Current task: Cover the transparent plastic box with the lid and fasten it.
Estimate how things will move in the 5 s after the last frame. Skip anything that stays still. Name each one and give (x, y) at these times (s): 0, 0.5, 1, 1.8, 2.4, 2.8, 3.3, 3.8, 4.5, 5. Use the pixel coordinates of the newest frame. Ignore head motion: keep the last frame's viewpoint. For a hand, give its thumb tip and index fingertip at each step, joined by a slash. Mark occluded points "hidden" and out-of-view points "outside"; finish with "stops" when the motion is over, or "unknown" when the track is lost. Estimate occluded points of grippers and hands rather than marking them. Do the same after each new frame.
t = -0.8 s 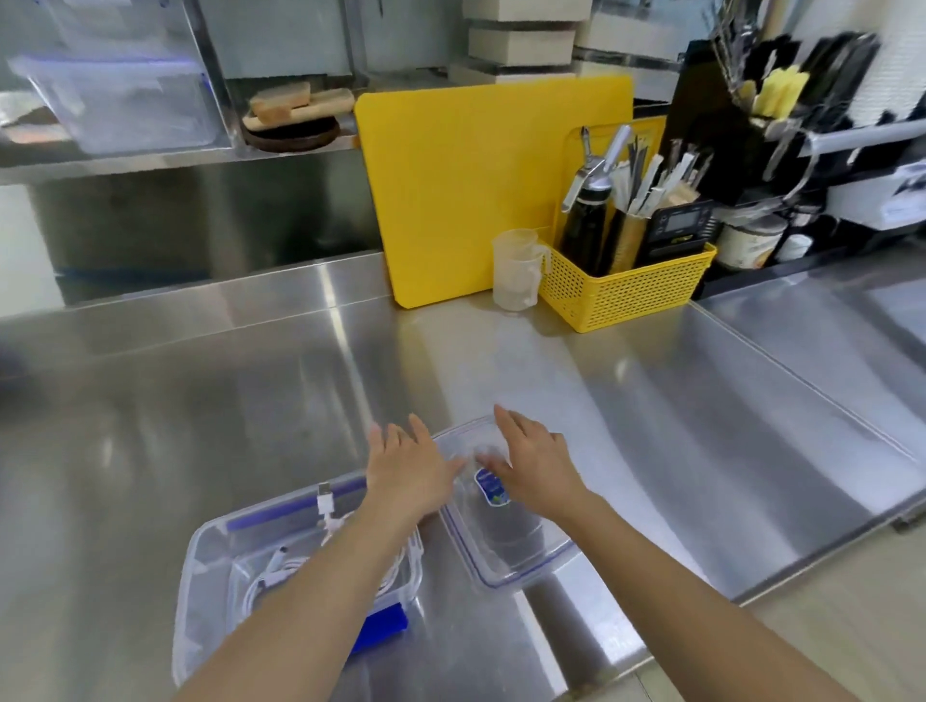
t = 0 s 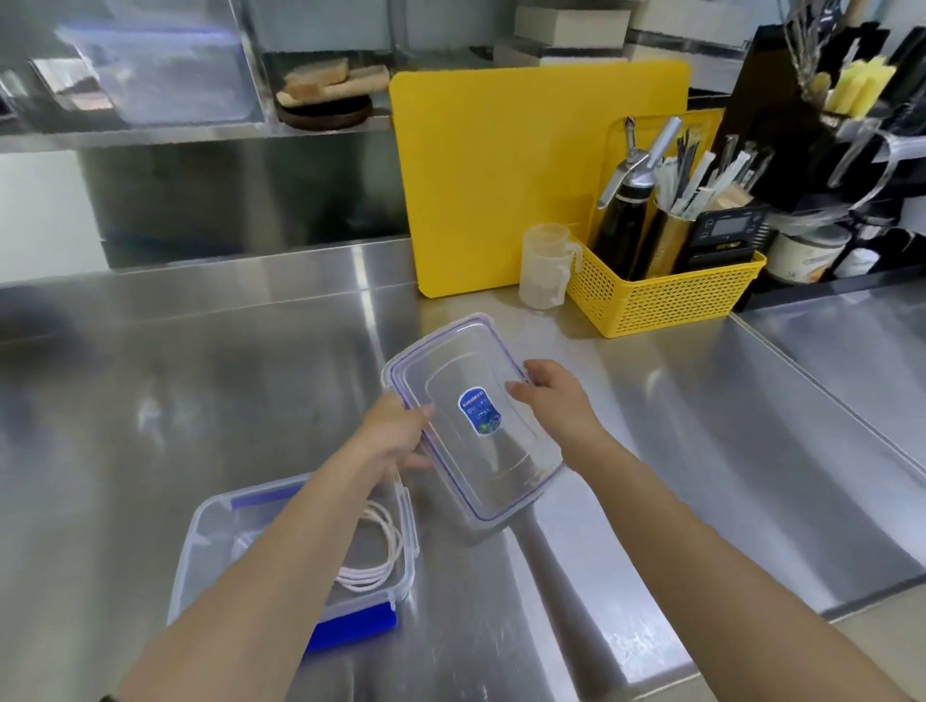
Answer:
clear plastic lid with blue label: (475, 418) (313, 392) (263, 509) (289, 508) stops
clear plastic box with blue latches: (297, 564) (297, 564) (297, 564) (297, 564) (297, 564) (282, 540) (281, 539) (292, 542) (285, 535) (285, 532)
left hand: (432, 409)/(437, 399) (272, 415)/(279, 416) (160, 511)/(180, 522) (205, 516)/(214, 506) (204, 519)/(219, 524) (235, 458)/(250, 471) (297, 481)/(294, 465) (312, 640)/(360, 544) (349, 578)/(387, 545) (340, 565)/(390, 542)
right hand: (507, 383)/(512, 371) (392, 363)/(413, 352) (334, 435)/(351, 421) (357, 441)/(372, 419) (355, 444)/(367, 445) (336, 433)/(347, 453) (345, 433)/(336, 430) (341, 425)/(343, 431) (280, 451)/(302, 448) (282, 448)/(306, 446)

